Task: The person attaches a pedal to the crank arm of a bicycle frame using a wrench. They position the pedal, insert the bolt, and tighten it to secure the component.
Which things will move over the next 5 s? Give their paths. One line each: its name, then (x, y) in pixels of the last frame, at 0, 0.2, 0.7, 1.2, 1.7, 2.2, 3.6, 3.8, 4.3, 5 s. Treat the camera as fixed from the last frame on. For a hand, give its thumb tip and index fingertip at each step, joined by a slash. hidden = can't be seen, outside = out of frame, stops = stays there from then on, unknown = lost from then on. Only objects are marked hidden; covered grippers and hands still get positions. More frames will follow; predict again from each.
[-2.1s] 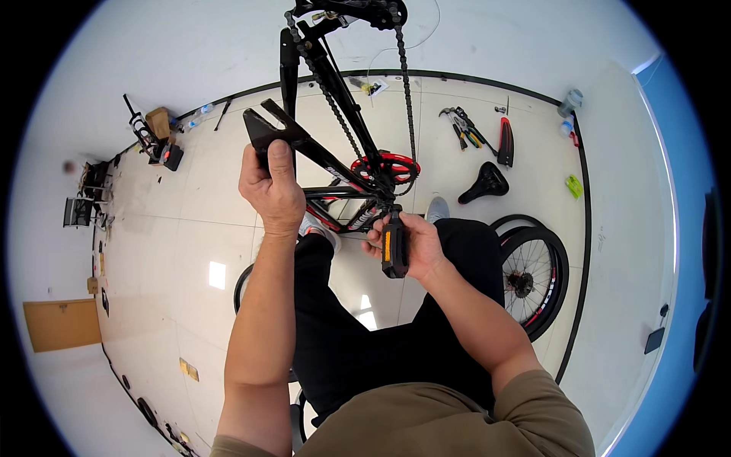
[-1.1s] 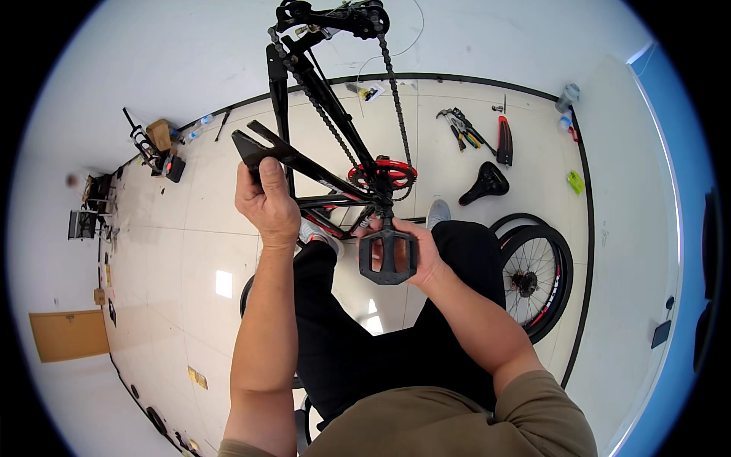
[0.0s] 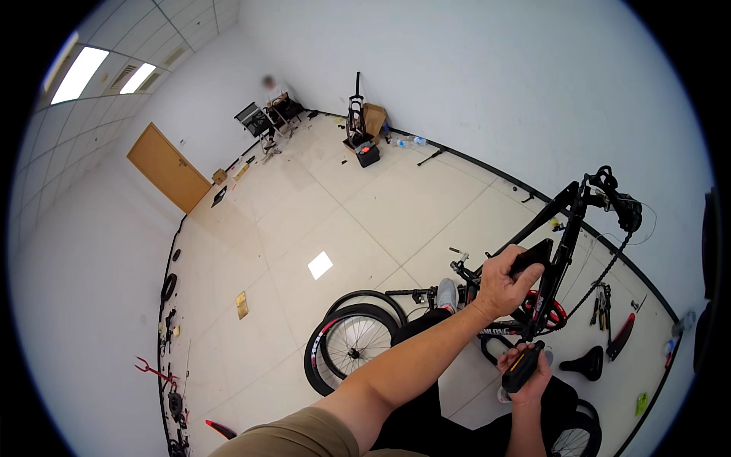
black and red bicycle frame: (537, 274) (541, 274) (539, 275) (538, 275) (544, 281) (548, 292) (536, 286) stops
left hand: (539, 268)/(529, 259) (542, 266)/(531, 258) (541, 266)/(530, 258) (543, 266)/(531, 259) (538, 261)/(525, 255) (521, 247)/(516, 254) (515, 249)/(512, 251) (538, 261)/(526, 257) (544, 266)/(534, 258) (525, 256)/(520, 253)
right hand: (542, 348)/(531, 346) (544, 349)/(533, 345) (542, 349)/(533, 345) (544, 349)/(532, 345) (542, 348)/(529, 341) (538, 347)/(527, 341) (533, 348)/(518, 338) (540, 347)/(529, 343) (543, 349)/(533, 344) (534, 348)/(522, 337)

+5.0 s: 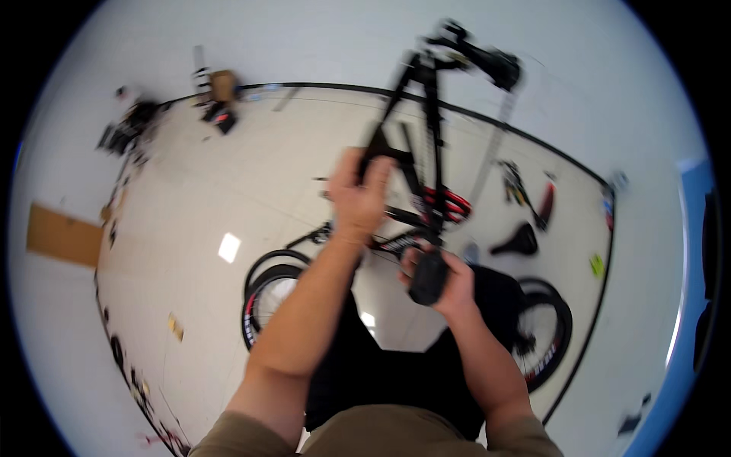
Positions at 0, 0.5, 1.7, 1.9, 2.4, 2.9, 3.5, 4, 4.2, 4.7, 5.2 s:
black and red bicycle frame: (416, 183) (429, 189) (424, 194) (426, 196) (425, 194) (425, 198) (422, 199) (429, 172) (433, 167) (421, 186) (410, 194)
black pedal with orange reflectors: (428, 278) (424, 279) (416, 279) (417, 280) (423, 280) (427, 282) (430, 250) (437, 220) (445, 231) (421, 262) (415, 261)
left hand: (386, 158)/(379, 157) (370, 152)/(370, 162) (359, 152)/(368, 152) (358, 151)/(369, 151) (357, 151)/(368, 152) (358, 151)/(369, 152) (405, 118)/(398, 119) (420, 104)/(416, 100) (388, 110)/(384, 103) (364, 110)/(367, 118) (379, 108)/(381, 124)
right hand: (445, 252)/(426, 245) (443, 251)/(426, 250) (436, 250)/(416, 247) (436, 251)/(418, 249) (438, 252)/(421, 248) (443, 252)/(428, 252) (398, 308)/(390, 306) (403, 301)/(399, 299) (410, 298)/(409, 296) (421, 287)/(426, 285) (423, 283)/(426, 280)

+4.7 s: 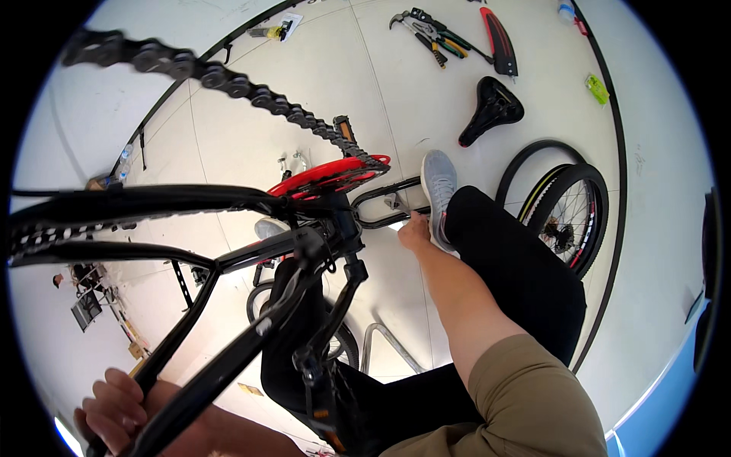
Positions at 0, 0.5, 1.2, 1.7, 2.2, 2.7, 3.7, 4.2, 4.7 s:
black and red bicycle frame: (257, 246) (262, 250) (260, 247) (244, 266) (207, 365) (227, 433) (243, 433) (242, 300) (240, 258)
black pedal with orange reflectors: (333, 414) (330, 404) (326, 395) (338, 404) (340, 421) (363, 455) (347, 454) (353, 376) (336, 357)
silver adjustable wrench: (399, 206) (395, 208) hidden hidden (391, 315) (416, 417) (405, 406) (399, 401) (383, 375)
left hand: (91, 418)/(98, 405) (89, 428)/(110, 440) (86, 427)/(101, 434) (108, 445)/(75, 383) (81, 369)/(123, 336) (159, 438)/(189, 403) (276, 441)/(231, 422) (326, 391)/(329, 363) (341, 363)/(340, 355)
right hand: (405, 228)/(410, 218) (405, 219)/(406, 212) (395, 230)/(392, 223) (368, 261)/(366, 253) (377, 272)/(381, 278) (401, 377)/(401, 371) (384, 377)/(397, 366) (379, 373)/(390, 358) (371, 350)/(377, 342)

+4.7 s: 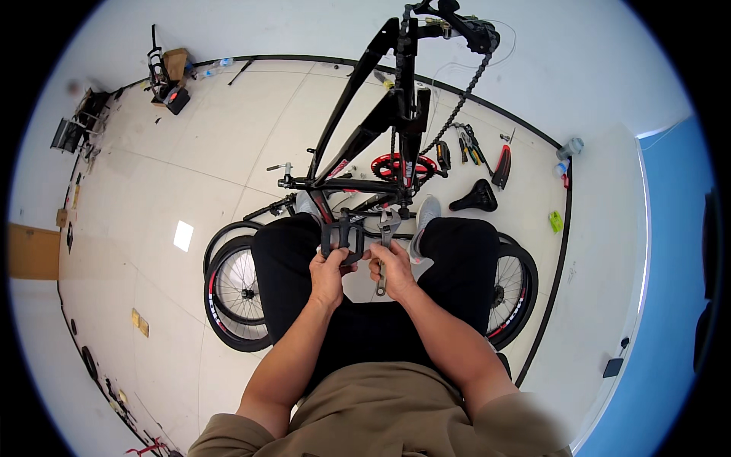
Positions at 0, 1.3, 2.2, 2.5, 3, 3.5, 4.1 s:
silver adjustable wrench: (385, 249) (394, 257) (406, 255) (417, 241) (407, 226) stops
left hand: (343, 248)/(345, 244) (338, 240)/(341, 237) (350, 239)/(347, 235) (343, 238)/(342, 234) (337, 239)/(335, 233) (363, 269)/(359, 240) (294, 251)/(304, 237)
right hand: (372, 246)/(375, 248) (390, 245)/(390, 251) (400, 238)/(401, 250) (421, 210)/(420, 221) (397, 200)/(393, 205) stops

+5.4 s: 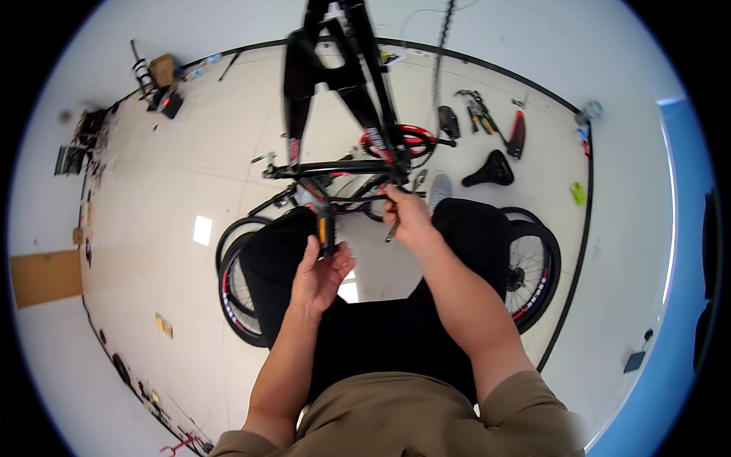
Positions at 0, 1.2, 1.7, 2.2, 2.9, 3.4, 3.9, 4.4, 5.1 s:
black and red bicycle frame: (343, 126) (345, 124) (344, 124) (343, 124) (345, 123) (372, 120) (348, 121) stops
left hand: (313, 236)/(335, 235) (320, 239)/(304, 224) (344, 247)/(322, 220) (344, 244)/(331, 235) (316, 235)/(332, 232) (353, 241)/(322, 224) (318, 237)/(341, 239) (317, 234)/(331, 232) (311, 234)/(337, 231)

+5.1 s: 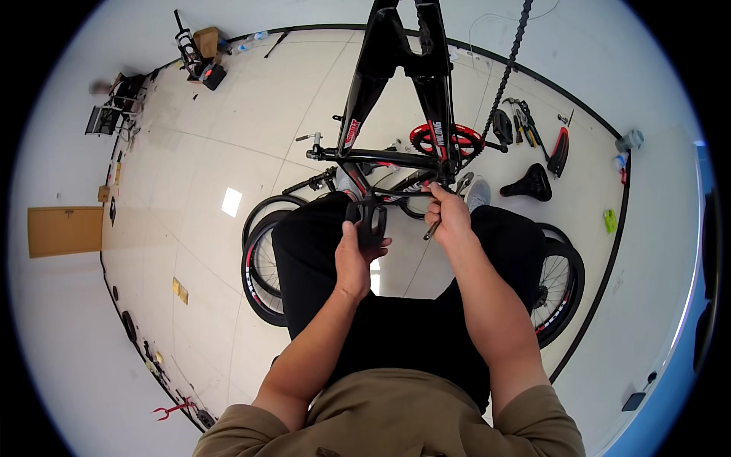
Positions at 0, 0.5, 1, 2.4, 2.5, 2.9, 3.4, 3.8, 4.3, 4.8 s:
left hand: (346, 222)/(372, 222) (362, 226)/(352, 217) (348, 225)/(374, 230) (354, 220)/(369, 222) (351, 222)/(371, 225) (381, 228)/(351, 212) (339, 223)/(376, 223) (379, 230)/(352, 209) (352, 218)/(378, 224) (372, 224)/(363, 213)

